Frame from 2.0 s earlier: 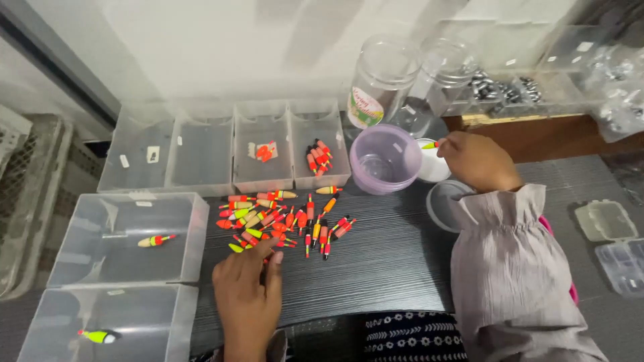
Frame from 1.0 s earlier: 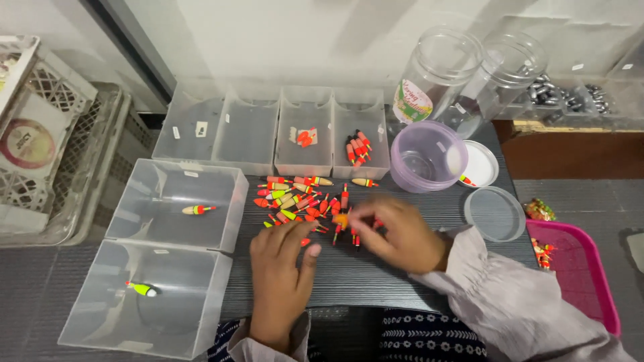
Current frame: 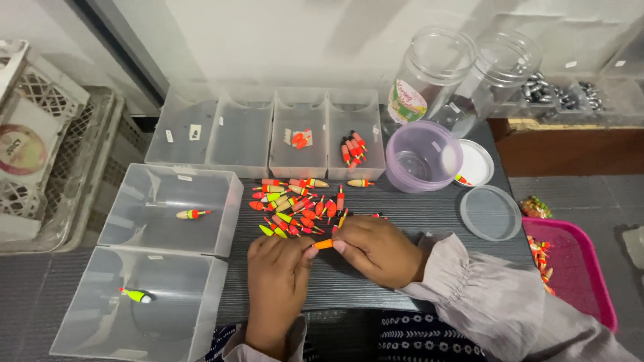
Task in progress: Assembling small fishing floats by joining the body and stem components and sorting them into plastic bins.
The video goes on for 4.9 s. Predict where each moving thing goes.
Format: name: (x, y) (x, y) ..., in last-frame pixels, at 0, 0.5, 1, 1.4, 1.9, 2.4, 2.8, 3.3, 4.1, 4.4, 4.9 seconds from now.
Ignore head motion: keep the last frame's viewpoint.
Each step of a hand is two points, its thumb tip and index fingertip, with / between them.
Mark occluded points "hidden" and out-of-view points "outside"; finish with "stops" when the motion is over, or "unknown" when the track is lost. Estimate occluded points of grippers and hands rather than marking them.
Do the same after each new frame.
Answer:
slim orange float: (323, 244) (323, 243) (324, 242) (323, 241) (325, 241) (497, 207) (476, 229) stops
slim orange float: (342, 220) (342, 220) (342, 220) (342, 220) (342, 220) (342, 220) (342, 220) (339, 223) (326, 243) stops
right hand: (340, 247)/(338, 245) (340, 243)/(338, 243) (340, 242)/(338, 243) (340, 241)/(337, 241) (341, 241)/(337, 239) (516, 226)/(513, 215) (394, 248)/(389, 232) (344, 231)/(341, 219) (336, 245)/(338, 239) stops

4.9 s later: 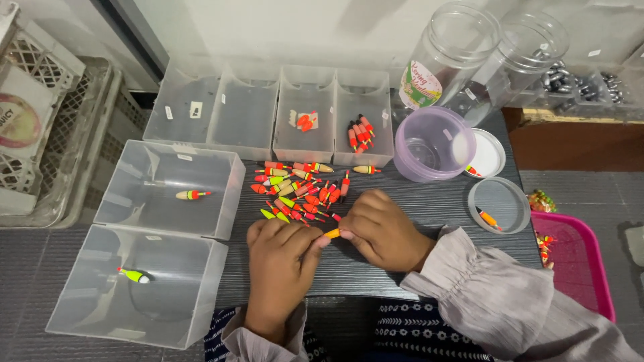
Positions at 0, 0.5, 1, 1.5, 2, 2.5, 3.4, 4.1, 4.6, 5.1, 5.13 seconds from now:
slim orange float: (332, 234) (328, 251) (293, 267) (281, 253) (308, 242) (316, 237) (318, 238) (332, 235) (334, 239) (334, 233) (335, 233)
left hand: (327, 240)/(323, 238) (331, 244)/(325, 243) (314, 255)/(311, 236) (292, 269)/(280, 242) (305, 246)/(314, 231) (313, 243)/(314, 229) (320, 245)/(321, 231) (326, 244)/(324, 234) (328, 242)/(332, 242) (328, 243)/(329, 233) (328, 242)/(328, 232)
right hand: (343, 233)/(342, 226) (342, 244)/(340, 239) (338, 233)/(336, 226) (332, 234)/(328, 226) (335, 248)/(332, 240) (337, 242)/(334, 234) (335, 242)/(334, 237) (343, 237)/(347, 235) (341, 241)/(348, 237) (345, 234)/(350, 233) (345, 235)/(350, 232)

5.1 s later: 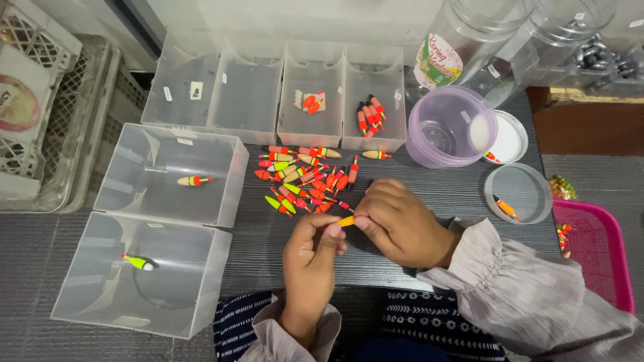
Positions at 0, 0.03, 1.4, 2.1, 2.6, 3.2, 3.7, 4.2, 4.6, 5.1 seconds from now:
slim orange float: (345, 221) (345, 221) (514, 189) (510, 175) stops
pink and red cylindrical float: hidden hidden (376, 193) (359, 203) (347, 211) (343, 222) (351, 218) stops
left hand: (337, 230)/(338, 220) (337, 230)/(337, 219) (328, 222)/(324, 200) (332, 227)/(321, 201) (333, 226)/(317, 197) (330, 225)/(332, 215) (334, 225)/(342, 215) (336, 226)/(342, 214) (343, 229)/(340, 215) (334, 225)/(329, 208)
right hand: (356, 222)/(361, 220) (356, 223)/(361, 220) (529, 202)/(529, 197) (369, 205)/(375, 198) (356, 219)/(356, 209) (360, 227)/(358, 222) (368, 219)/(365, 218) stops

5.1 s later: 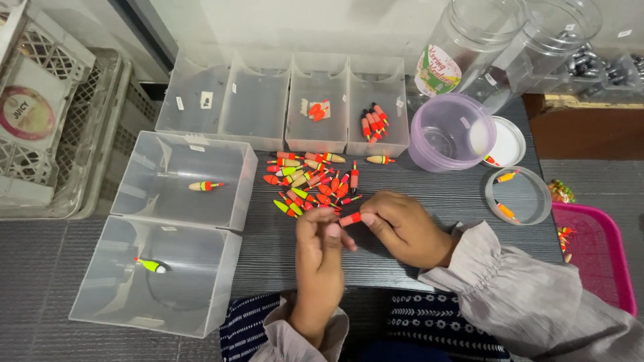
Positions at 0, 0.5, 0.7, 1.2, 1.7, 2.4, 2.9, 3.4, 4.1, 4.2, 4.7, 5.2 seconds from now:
pink and red cylindrical float: (350, 219) (347, 223) (348, 220) (361, 125) stops
red oval float: (342, 190) (342, 190) (342, 190) (342, 190) (348, 190) (353, 224) (356, 224) (355, 221) stops
left hand: (336, 227)/(332, 211) (325, 226)/(336, 226) (334, 227)/(340, 226) (315, 230)/(334, 222) (338, 231)/(341, 227) (350, 231)/(347, 224) (347, 232)/(354, 229) (345, 231)/(352, 232) stops
right hand: (367, 220)/(364, 218) (366, 225)/(364, 225) (368, 221)/(364, 223) (381, 173)/(371, 154) (356, 201)/(348, 183) (356, 227)/(354, 216) (360, 233)/(358, 219) (360, 230)/(356, 214) (357, 230)/(357, 219) (358, 236)/(347, 209) (362, 229)/(351, 212) (357, 232)/(351, 214)

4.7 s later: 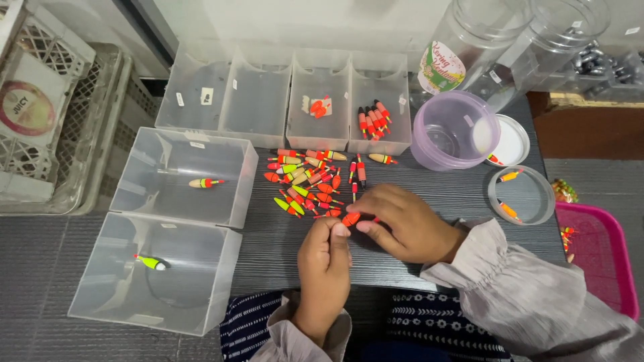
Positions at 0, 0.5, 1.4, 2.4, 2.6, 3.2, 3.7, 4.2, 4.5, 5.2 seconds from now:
red oval float: (350, 218) (352, 220) (317, 130) stops
red oval float: (336, 181) (336, 181) hidden (352, 225) (354, 230) stops
left hand: (342, 230)/(349, 233) (342, 229)/(350, 232) (328, 225)/(328, 213) (354, 234)/(355, 224) (347, 230)/(354, 234) (350, 231)/(354, 233) (353, 231)/(355, 236) (355, 232)/(354, 241) (352, 232)/(358, 241) (355, 236)/(359, 228)
right hand: (363, 227)/(352, 211) (358, 231)/(352, 213) (343, 192)/(332, 179) (365, 223)/(354, 215) (362, 227)/(352, 220) (363, 228)/(354, 218) (363, 228)/(356, 214) (366, 227)/(356, 215) (365, 230)/(355, 222) (366, 228)/(355, 221)

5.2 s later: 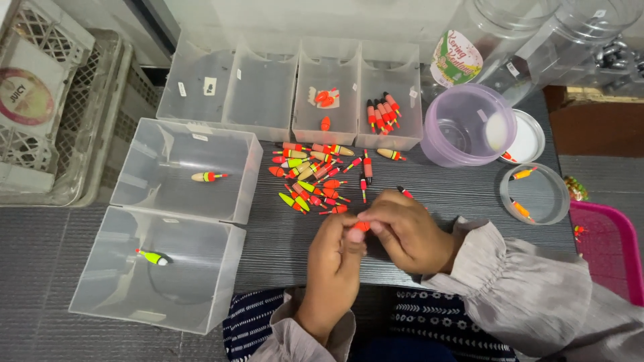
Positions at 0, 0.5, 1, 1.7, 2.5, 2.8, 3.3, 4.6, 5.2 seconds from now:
red oval float: (361, 226) (357, 222) (322, 95) stops
red oval float: (332, 184) (332, 184) (332, 184) (354, 229) (358, 223) stops
left hand: (361, 233)/(365, 225) (364, 231)/(359, 224) (322, 225)/(325, 212) (350, 228)/(344, 222) (354, 227)/(359, 230) (352, 227)/(361, 229) (355, 229)/(359, 224) (358, 228)/(359, 216) (360, 233)/(362, 240)
right hand: (372, 224)/(361, 217) (368, 215)/(356, 206) (349, 169)/(341, 156) (372, 235)/(363, 220) (373, 227)/(372, 226) (376, 228)/(371, 224) (374, 227)/(372, 226) (375, 222)/(374, 222) (374, 230)/(375, 229)

